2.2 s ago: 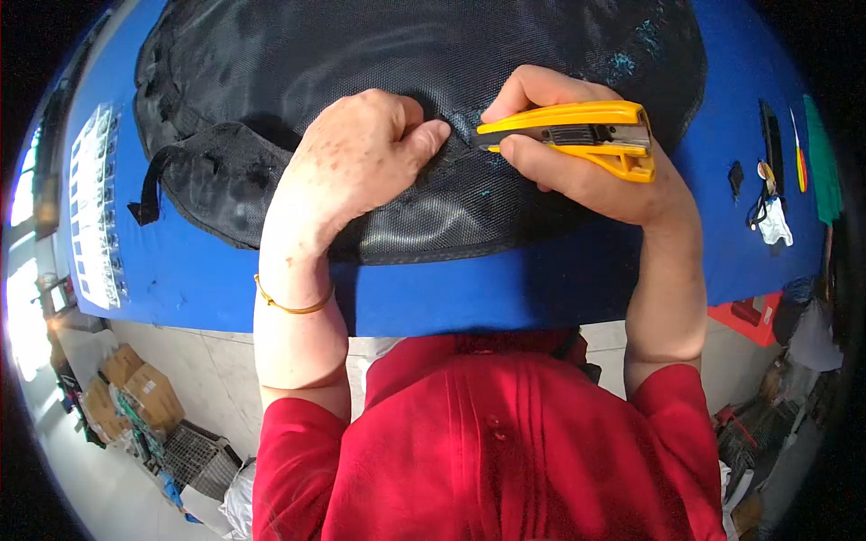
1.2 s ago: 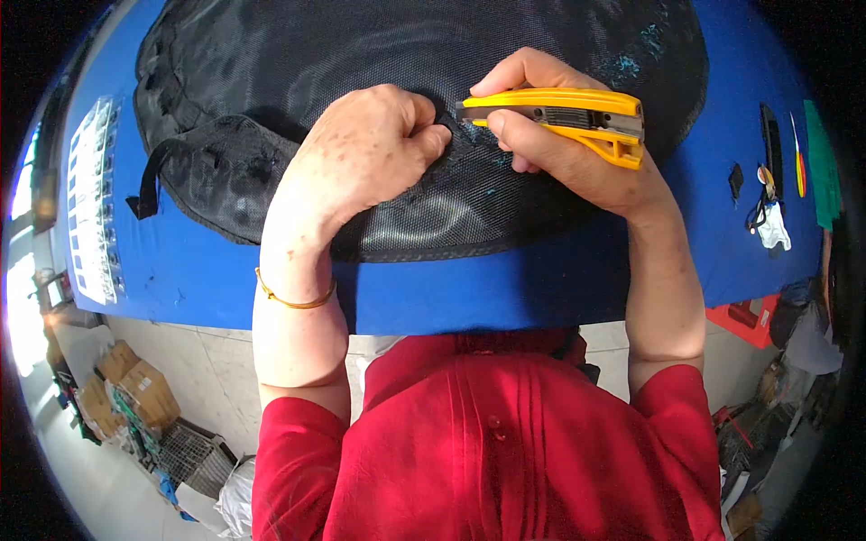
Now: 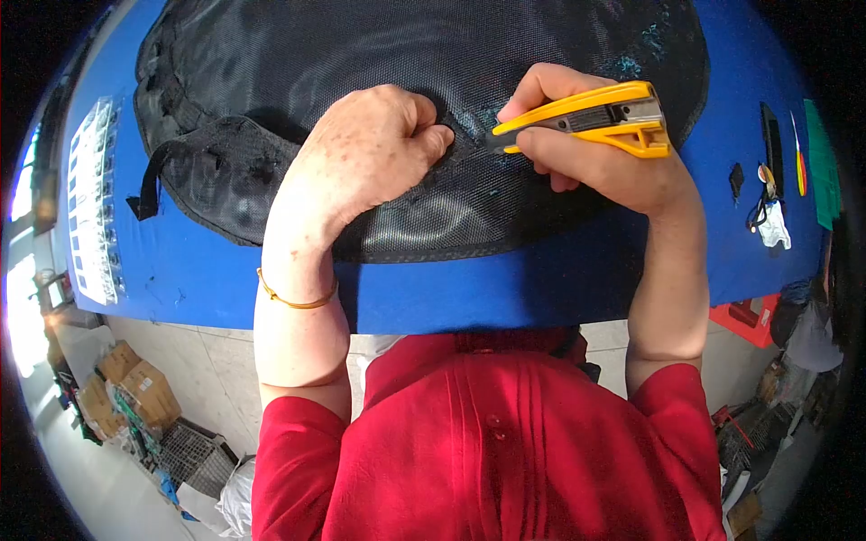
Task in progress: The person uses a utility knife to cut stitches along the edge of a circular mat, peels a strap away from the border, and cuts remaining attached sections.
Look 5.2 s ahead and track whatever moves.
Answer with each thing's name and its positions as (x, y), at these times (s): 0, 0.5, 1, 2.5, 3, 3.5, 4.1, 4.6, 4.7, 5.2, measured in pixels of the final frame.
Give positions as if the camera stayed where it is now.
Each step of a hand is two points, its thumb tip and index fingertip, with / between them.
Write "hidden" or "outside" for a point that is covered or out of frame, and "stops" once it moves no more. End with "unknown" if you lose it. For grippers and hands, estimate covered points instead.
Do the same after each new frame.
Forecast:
yellow utility knife: (585, 116) (570, 105) (558, 110) (583, 125) (621, 57) (609, 47) (602, 45) (605, 47) (610, 44) (615, 41)
black webbing strap: (246, 137) (248, 134) (249, 136) (252, 134) (259, 142) (276, 159) (281, 180) (288, 114) (297, 96) (307, 70)
left hand: (446, 135)/(417, 138) (450, 136)/(413, 142) (448, 137)/(410, 141) (448, 137)/(415, 136) (449, 138)/(415, 143) (413, 152)/(383, 156) (252, 220)/(245, 201) (251, 110)/(224, 92) (266, 90)/(238, 82) (285, 57)/(247, 44)
right hand: (518, 136)/(514, 126) (504, 108)/(504, 95) (495, 114)/(479, 91) (518, 140)/(516, 129) (559, 21)/(562, 17) (556, 19)/(558, 18) (561, 29)/(544, 14) (561, 25)/(553, 19) (566, 22)/(559, 14) (582, 15)/(572, 6)

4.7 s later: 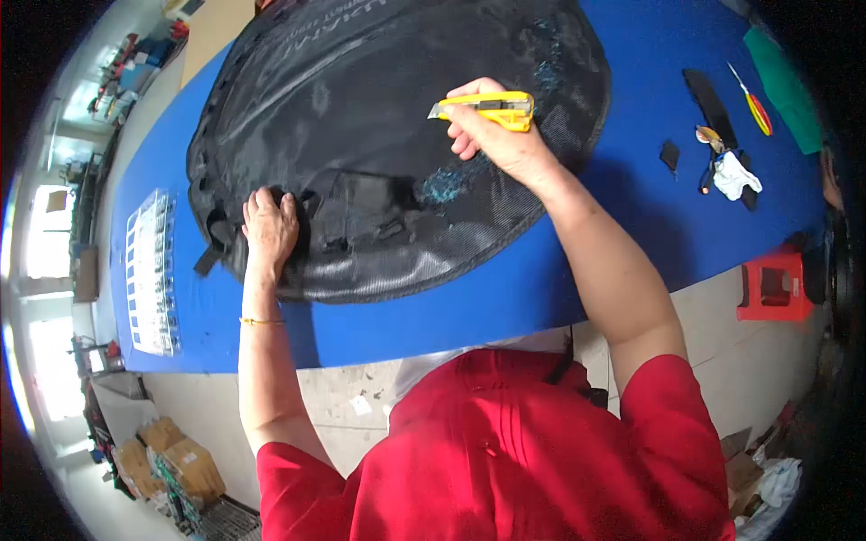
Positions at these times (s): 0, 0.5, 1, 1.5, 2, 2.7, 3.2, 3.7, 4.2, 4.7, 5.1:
black webbing strap: (311, 200) (323, 179) (344, 170) (331, 164) (326, 175) (297, 184) (292, 210) (301, 209) (309, 207) stops
left hand: (290, 197)/(269, 191) (299, 172)/(272, 162) (302, 173)/(275, 164) (291, 177)/(278, 171) (275, 178)/(269, 169) (240, 185)/(240, 187) (207, 214)/(203, 241) (213, 211)/(198, 219) (230, 435)/(237, 427) outside outside
right hand: (448, 108)/(449, 102) (461, 96)/(460, 90) (453, 102)/(461, 92) (452, 103)/(460, 93) (455, 100)/(462, 89) (454, 98)/(455, 89) (452, 100)/(455, 94) stops

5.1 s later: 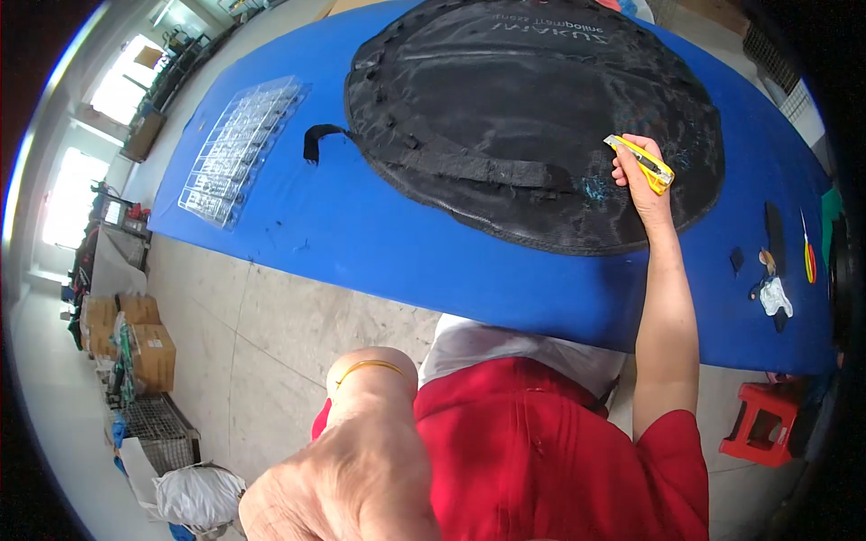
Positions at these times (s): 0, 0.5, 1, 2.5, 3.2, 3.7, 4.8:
yellow utility knife: (643, 161) (643, 160) (643, 157) (658, 176) (660, 181) hidden (664, 184)
left hand: outside (449, 323)/(442, 335) (421, 240)/(408, 228) (514, 355)/(513, 355) (515, 302)/(514, 284) (511, 298)/(503, 278) (515, 290)/(513, 277)

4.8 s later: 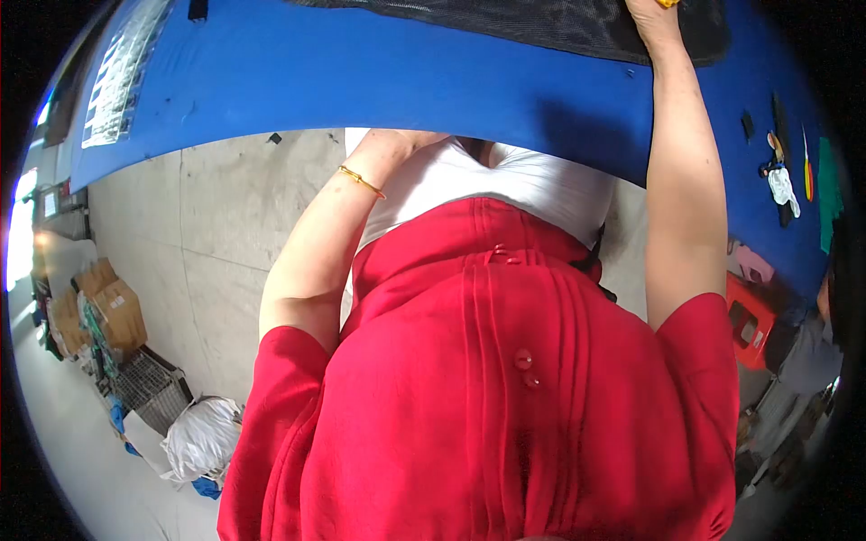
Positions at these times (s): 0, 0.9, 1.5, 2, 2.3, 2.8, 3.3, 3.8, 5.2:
yellow utility knife: (667, 3) hidden hidden outside outside outside outside outside outside
black webbing strap: (199, 8) (199, 8) (199, 8) (199, 8) (199, 8) outside outside outside outside
left hand: (470, 103)/(465, 90) (468, 106)/(465, 99) (459, 118)/(463, 109) (534, 205)/(530, 200) outside outside outside stops

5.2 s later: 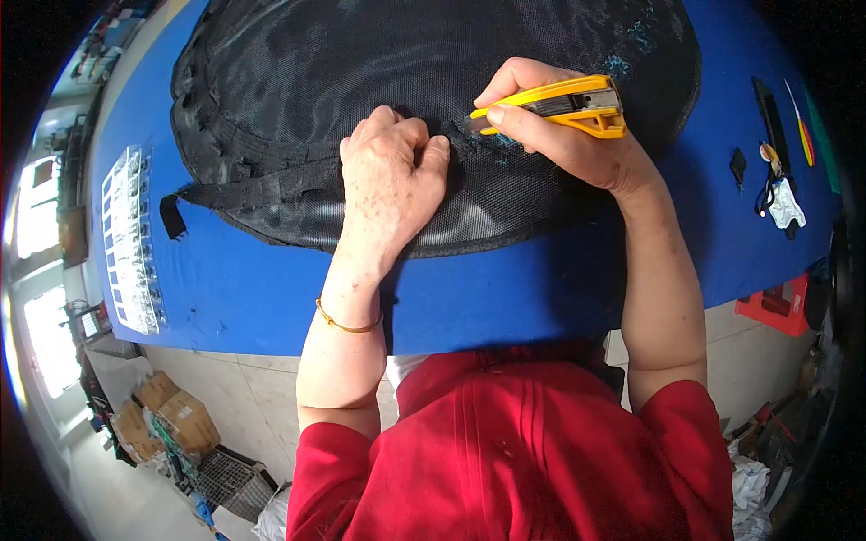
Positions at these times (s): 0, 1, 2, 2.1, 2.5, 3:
right hand: (498, 128)/(500, 122) (507, 123)/(502, 118) (482, 117)/(488, 111) stops

